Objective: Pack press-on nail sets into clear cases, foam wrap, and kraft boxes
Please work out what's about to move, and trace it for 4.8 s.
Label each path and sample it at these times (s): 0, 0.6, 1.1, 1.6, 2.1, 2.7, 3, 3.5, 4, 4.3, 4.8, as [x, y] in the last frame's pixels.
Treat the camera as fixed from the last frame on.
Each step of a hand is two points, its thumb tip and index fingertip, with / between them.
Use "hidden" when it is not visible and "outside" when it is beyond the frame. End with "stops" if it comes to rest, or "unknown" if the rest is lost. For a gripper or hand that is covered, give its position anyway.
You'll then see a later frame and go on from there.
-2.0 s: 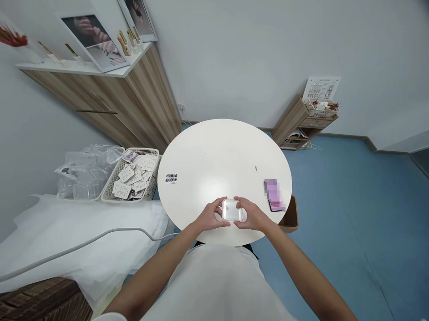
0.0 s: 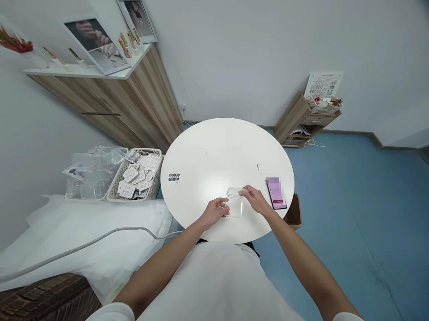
clear plastic hinged case: [234, 203] [231, 200] [230, 194] stops
card of dark press-on nails: [174, 177] [174, 177] [174, 177] [174, 177] [174, 177] [174, 177] [174, 177] [173, 178] [175, 179] [174, 179] [183, 181]
left hand: [230, 208]/[229, 202] [226, 209]/[223, 198] [226, 203]/[224, 194] [227, 205]/[227, 200] [228, 209]/[227, 200] [202, 205]/[199, 198] [179, 194]/[175, 187] [169, 184]/[168, 172] [171, 185]/[172, 175] [171, 185]/[171, 174] [179, 190]/[178, 176]
right hand: [242, 193]/[242, 195] [239, 204]/[238, 199] [237, 198]/[237, 195] [238, 202]/[237, 198] [240, 208]/[238, 201] [230, 204]/[228, 197] [207, 204]/[204, 199] [181, 186]/[182, 176] [181, 184]/[181, 173] [180, 184]/[180, 174] [189, 189]/[188, 175]

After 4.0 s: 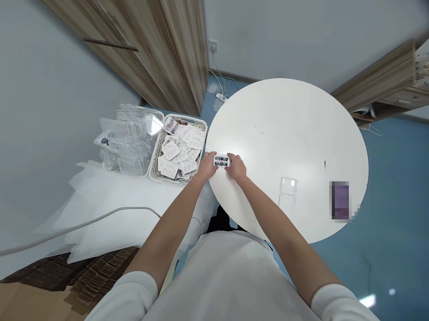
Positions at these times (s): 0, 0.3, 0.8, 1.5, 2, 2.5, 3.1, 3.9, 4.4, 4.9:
clear plastic hinged case: [288, 194] [288, 194] [288, 194] [288, 194] [288, 194] [288, 194] [288, 196] [308, 214] [312, 217] [310, 221]
card of dark press-on nails: [222, 161] [222, 162] [235, 169] [284, 207] [287, 202] [286, 200] [286, 201] [305, 219] [309, 225] [309, 220]
left hand: [216, 167]/[217, 155] [217, 167]/[217, 154] [229, 178]/[229, 161] [278, 216]/[280, 199] [281, 210]/[283, 195] [279, 209]/[281, 194] [281, 208]/[278, 198] [300, 222]/[291, 212] [302, 227]/[294, 217] [299, 221]/[294, 213]
right hand: [227, 168]/[228, 155] [227, 169]/[227, 155] [240, 178]/[240, 162] [287, 216]/[290, 200] [290, 210]/[291, 195] [290, 209]/[290, 194] [294, 210]/[293, 196] [320, 223]/[311, 211] [324, 213]/[315, 204] [327, 220]/[316, 209]

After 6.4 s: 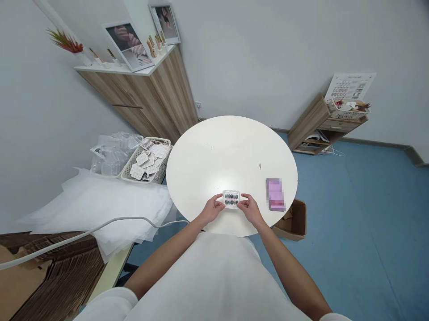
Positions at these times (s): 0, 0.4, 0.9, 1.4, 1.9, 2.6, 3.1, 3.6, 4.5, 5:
clear plastic hinged case: [231, 199] [230, 200] [217, 195] [185, 179] [178, 170] stops
card of dark press-on nails: [231, 199] [230, 200] [217, 195] [184, 179] [178, 170] stops
white foam wrap sheet: [114, 205] [114, 205] [114, 205] [114, 205] [114, 205] [114, 205] [114, 205] [114, 205] [107, 206] [156, 191]
left hand: [225, 206]/[223, 196] [223, 205]/[222, 195] [213, 203]/[211, 191] [183, 185]/[181, 176] [177, 176]/[177, 169] [168, 197]/[168, 189] [144, 224]/[140, 216] [139, 234]/[136, 224] [127, 219]/[117, 218] [160, 200]/[147, 199]
right hand: [238, 205]/[241, 197] [235, 214]/[234, 199] [222, 206]/[220, 194] [189, 187]/[189, 177] [183, 177]/[183, 170] [183, 187]/[187, 175] [154, 213]/[154, 207] [142, 202]/[146, 198] [142, 192]/[139, 195] [192, 186]/[186, 185]

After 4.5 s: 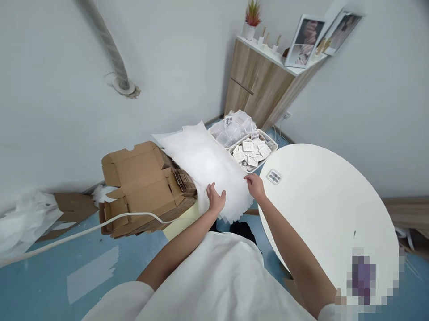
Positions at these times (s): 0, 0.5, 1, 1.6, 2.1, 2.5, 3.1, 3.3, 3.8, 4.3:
clear plastic hinged case: [274, 177] [274, 177] [274, 177] [274, 177] [274, 177] [274, 177] [274, 179] [287, 189] [309, 241] [318, 244]
card of dark press-on nails: [274, 177] [274, 177] [274, 177] [274, 177] [274, 177] [274, 177] [274, 179] [287, 189] [310, 241] [319, 244]
white foam wrap sheet: [214, 169] [261, 188] [314, 229] [317, 226] stops
left hand: [224, 191]/[215, 183] [255, 196]/[242, 185] [305, 224]/[302, 206] [300, 240]/[304, 228] unknown
right hand: [249, 180]/[243, 179] [299, 210]/[291, 204] [330, 258]/[327, 250] [317, 259]/[318, 249] [313, 258]/[318, 250] [312, 256]/[317, 249] [313, 253]/[318, 247] [313, 253]/[319, 247] [315, 261]/[318, 253] [313, 264]/[313, 254]

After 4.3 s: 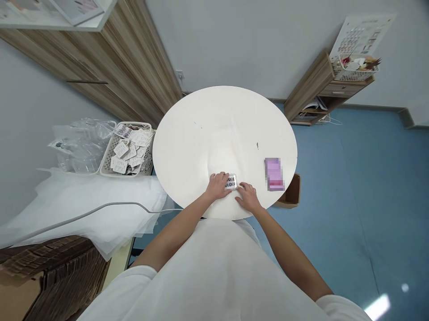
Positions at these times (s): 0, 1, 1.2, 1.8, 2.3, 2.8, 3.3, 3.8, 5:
clear plastic hinged case: [230, 181] [228, 182] [228, 182] [227, 181] [227, 180] [218, 197] [217, 186] [219, 184] hidden
white foam wrap sheet: [227, 162] [224, 164] [224, 161] [224, 159] [224, 160] [216, 170] [217, 165] [219, 164] [216, 181]
left hand: [231, 191]/[230, 176] [213, 208]/[220, 192] [212, 190]/[217, 186] [213, 185]/[220, 181] [223, 190]/[224, 182] [215, 205]/[216, 198] [213, 189]/[214, 188] [206, 180]/[207, 177] [210, 206]/[213, 195]
right hand: [237, 197]/[235, 189] [239, 192]/[237, 194] [240, 184]/[239, 186] [239, 186]/[233, 186] [231, 189]/[231, 184] [220, 204]/[220, 197] [221, 185]/[221, 184] [232, 180]/[231, 175] [222, 207]/[220, 194]

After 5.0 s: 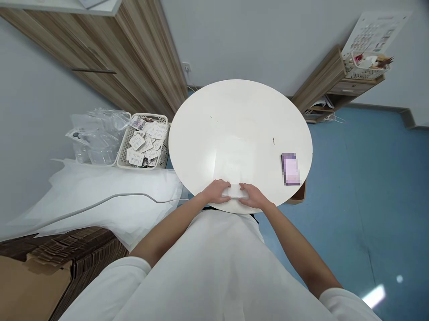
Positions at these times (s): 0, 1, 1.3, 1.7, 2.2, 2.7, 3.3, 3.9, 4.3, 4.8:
white foam wrap sheet: [235, 175] [234, 168] [235, 164] [231, 181] [230, 179] [230, 175] [231, 174] [230, 174] [226, 173] [226, 172]
left hand: [230, 198]/[232, 188] [217, 171]/[214, 164] [229, 187]/[233, 175] [226, 203]/[229, 192] [225, 194]/[226, 188] [212, 175]/[210, 173] [228, 193]/[233, 182] [228, 193]/[233, 182] [232, 195]/[235, 182] [232, 199]/[237, 188]
right hand: [241, 200]/[238, 187] [251, 182]/[251, 174] [240, 188]/[238, 177] [239, 205]/[236, 194] [240, 193]/[238, 189] [248, 180]/[249, 174] [245, 181]/[256, 174] [245, 180]/[247, 176] [238, 180]/[235, 176] [239, 185]/[236, 177]

